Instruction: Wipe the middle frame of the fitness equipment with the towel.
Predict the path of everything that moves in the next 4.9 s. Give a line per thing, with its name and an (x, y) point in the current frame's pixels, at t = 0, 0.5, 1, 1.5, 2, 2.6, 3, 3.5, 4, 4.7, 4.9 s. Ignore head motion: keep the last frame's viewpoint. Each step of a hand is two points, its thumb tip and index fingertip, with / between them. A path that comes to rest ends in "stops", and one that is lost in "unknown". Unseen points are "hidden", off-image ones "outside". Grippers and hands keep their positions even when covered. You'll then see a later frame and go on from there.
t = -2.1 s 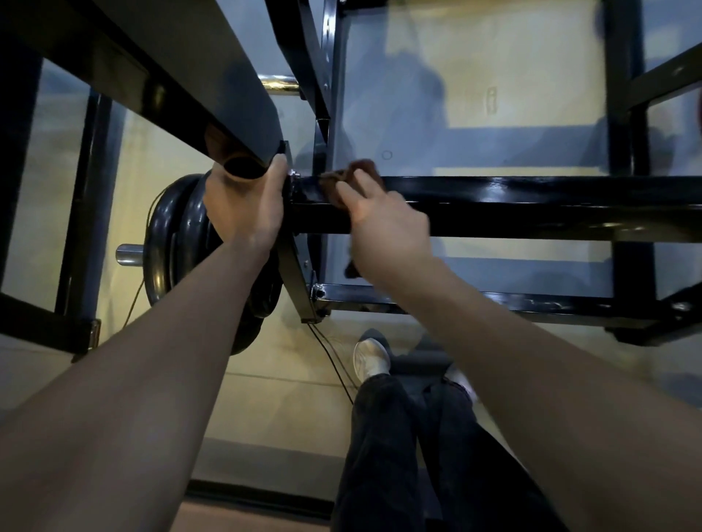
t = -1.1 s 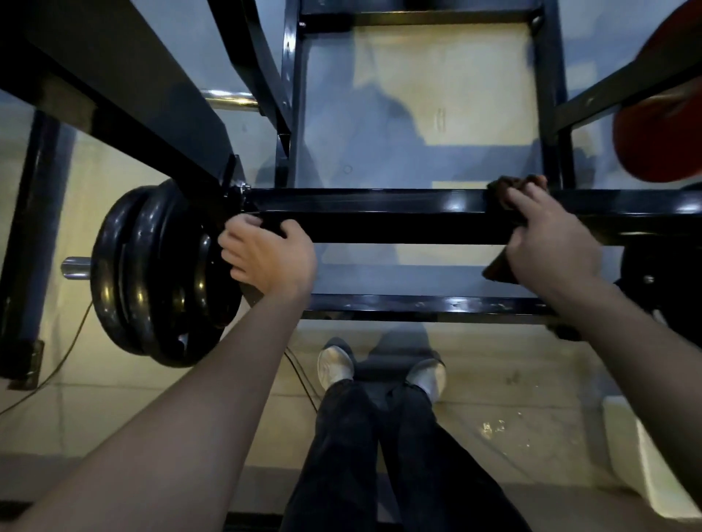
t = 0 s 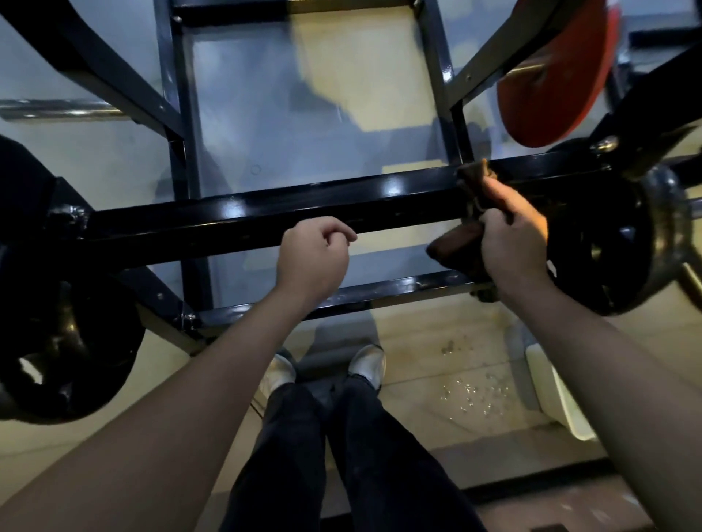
brown towel: (469, 219) (382, 243) (282, 196) (110, 200) (205, 200) (320, 189) (262, 192) (387, 175) (570, 145) (568, 239) (543, 262)
left hand: (329, 237)/(354, 242) (372, 249)/(372, 241) (189, 256)/(177, 244) (0, 182)/outside outside (5, 187)/outside (173, 244)/(141, 238) (305, 181)/(305, 170) (391, 168)/(387, 169) (515, 227)/(526, 237) (539, 237)/(547, 233)
right hand: (489, 215)/(482, 176) (390, 231)/(378, 213) (291, 194)/(292, 160) (82, 251)/(98, 199) (197, 240)/(200, 182) (309, 224)/(320, 179) (255, 230)/(254, 172) (372, 209)/(376, 160) (558, 189)/(569, 139) (578, 245)/(576, 208) (557, 263)/(544, 229)

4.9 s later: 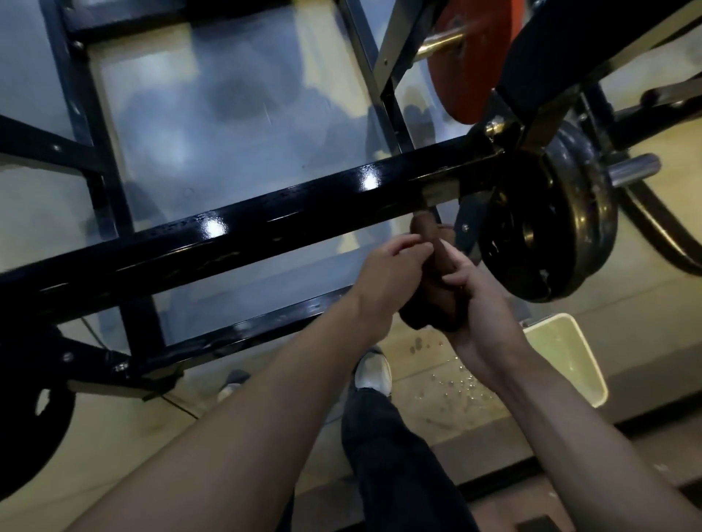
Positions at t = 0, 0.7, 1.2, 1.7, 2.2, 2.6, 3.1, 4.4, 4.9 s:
brown towel: (433, 274) (450, 269) (458, 202) (451, 205) (447, 204) (428, 209) (443, 206) (432, 207) (419, 213)
left hand: (425, 246)/(435, 240) (293, 268)/(255, 184) (283, 246)/(261, 194) (292, 245)/(271, 195) (289, 248)/(267, 199) (287, 245)/(265, 198) (289, 246)/(265, 201) (292, 248)/(267, 195) (262, 260)/(206, 199)
right hand: (445, 274)/(429, 236) (488, 245)/(440, 240) (436, 214)/(467, 191) (435, 219)/(459, 195) (435, 220)/(452, 195) (415, 222)/(429, 200) (433, 214)/(452, 193) (433, 210)/(450, 194) (413, 220)/(428, 199)

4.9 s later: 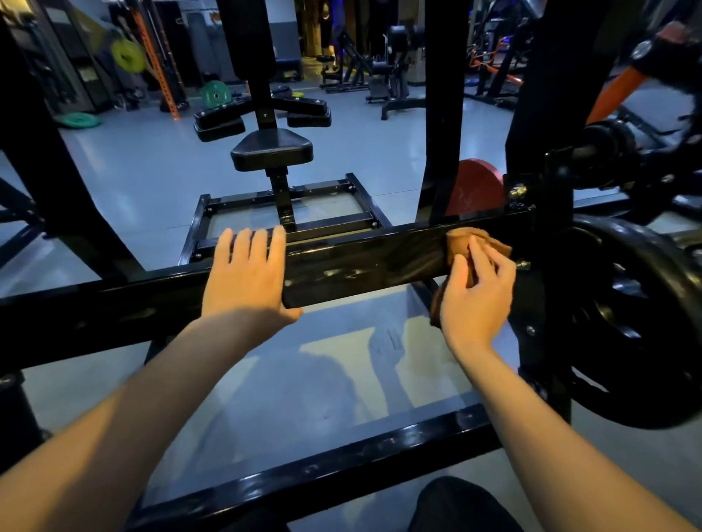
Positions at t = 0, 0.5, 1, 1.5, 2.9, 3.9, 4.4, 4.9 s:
brown towel: (469, 255) (450, 258) (431, 258) (394, 266) (446, 264) (462, 254) (399, 260) (297, 276)
left hand: (311, 304)/(278, 225) (306, 304)/(270, 250) (305, 304)/(271, 247) (304, 304)/(270, 249) (305, 304)/(271, 248) (310, 305)/(272, 249) (304, 308)/(269, 245) (248, 319)/(226, 279)
right hand: (465, 259)/(475, 242) (445, 266)/(458, 246) (426, 265)/(437, 246) (384, 272)/(392, 247) (440, 271)/(449, 248) (456, 290)/(442, 252) (400, 298)/(388, 259) (280, 308)/(278, 270)

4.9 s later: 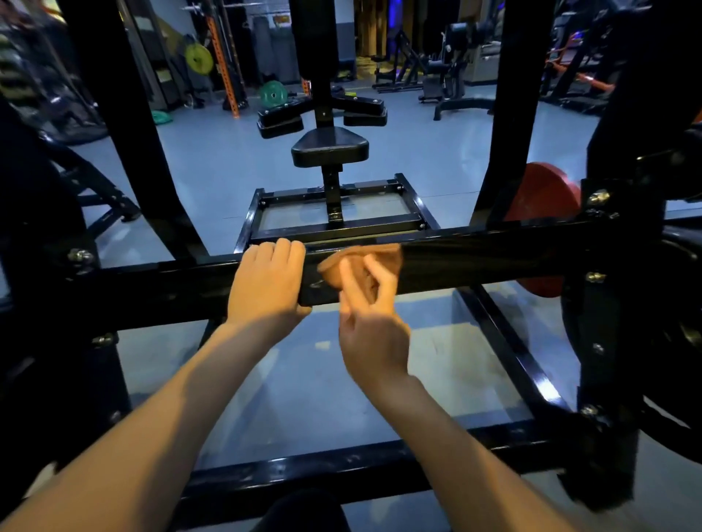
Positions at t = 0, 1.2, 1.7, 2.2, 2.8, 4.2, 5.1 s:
brown towel: (362, 269) (330, 294) (347, 290) (345, 284) (403, 279) (470, 388) (469, 353)
left hand: (310, 306)/(294, 266) (292, 297)/(274, 255) (298, 299)/(276, 252) (292, 302)/(273, 255) (284, 305)/(266, 262) (488, 418)/(468, 389) (420, 321)/(430, 326)
right hand: (343, 298)/(345, 262) (333, 330)/(315, 295) (352, 320)/(333, 288) (346, 324)/(324, 281) (403, 316)/(389, 279) (474, 367)/(445, 363) (506, 284)/(478, 302)

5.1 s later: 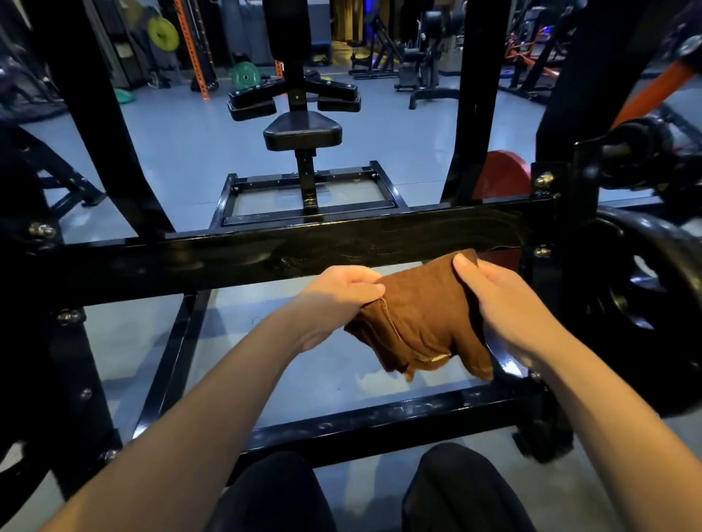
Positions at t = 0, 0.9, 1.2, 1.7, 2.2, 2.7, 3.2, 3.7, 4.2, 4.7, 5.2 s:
brown towel: (426, 316) (399, 335) (363, 321) (320, 133) (318, 224) (361, 207) (330, 214) (483, 210) (519, 191) (525, 184) (484, 194)
left hand: (382, 289)/(391, 294) (396, 306)/(388, 297) (347, 279)/(339, 278) (245, 222)/(254, 219) (240, 209)/(251, 235) (231, 224)/(244, 242) (232, 232)/(241, 241) (271, 199)/(277, 237) (340, 190)/(334, 220) (339, 194)/(336, 229) (339, 194)/(334, 226)
right hand: (457, 254)/(434, 271) (406, 299)/(402, 299) (375, 278)/(370, 269) (342, 150)/(324, 116) (311, 214)/(315, 186) (342, 232)/(341, 198) (300, 239)/(298, 203) (451, 196)/(453, 173) (517, 201)/(513, 184) (514, 198)/(513, 179) (471, 184)/(454, 197)

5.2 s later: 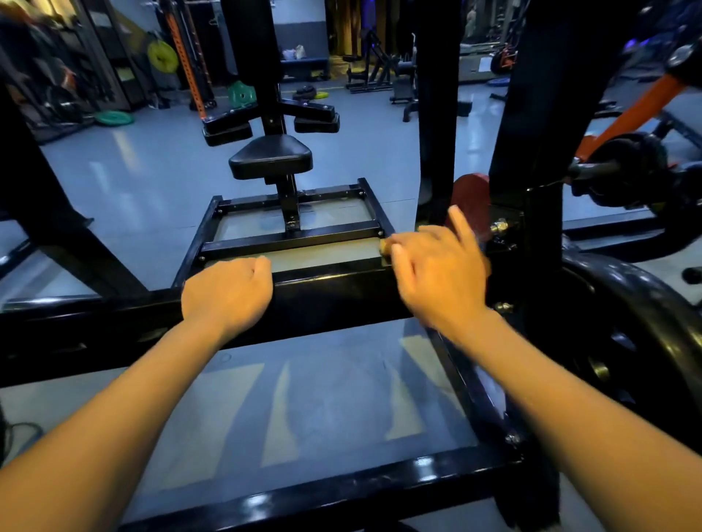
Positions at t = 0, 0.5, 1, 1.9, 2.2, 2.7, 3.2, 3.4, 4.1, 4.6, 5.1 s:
brown towel: (422, 250) (342, 271) (229, 280) (221, 288) (272, 292) (264, 299) (179, 340) (164, 347) (179, 339) (194, 332) (167, 343)
left hand: (253, 253)/(246, 292) (230, 255)/(226, 285) (107, 281)/(104, 310) (91, 297)/(106, 314) (92, 292)/(103, 316) (91, 290)/(100, 311) (44, 274)/(58, 286) (14, 296)/(21, 312) (13, 296)/(29, 308) (13, 296)/(22, 314) (11, 300)/(20, 324)
right hand: (403, 240)/(392, 251) (300, 254)/(322, 284) (225, 271)/(216, 275) (209, 300)/(228, 256) (262, 312)/(285, 283) (244, 318)/(264, 313) (145, 351)/(186, 321) (134, 364)/(176, 331) (160, 350)/(185, 326) (181, 344)/(198, 326) (152, 362)/(172, 334)

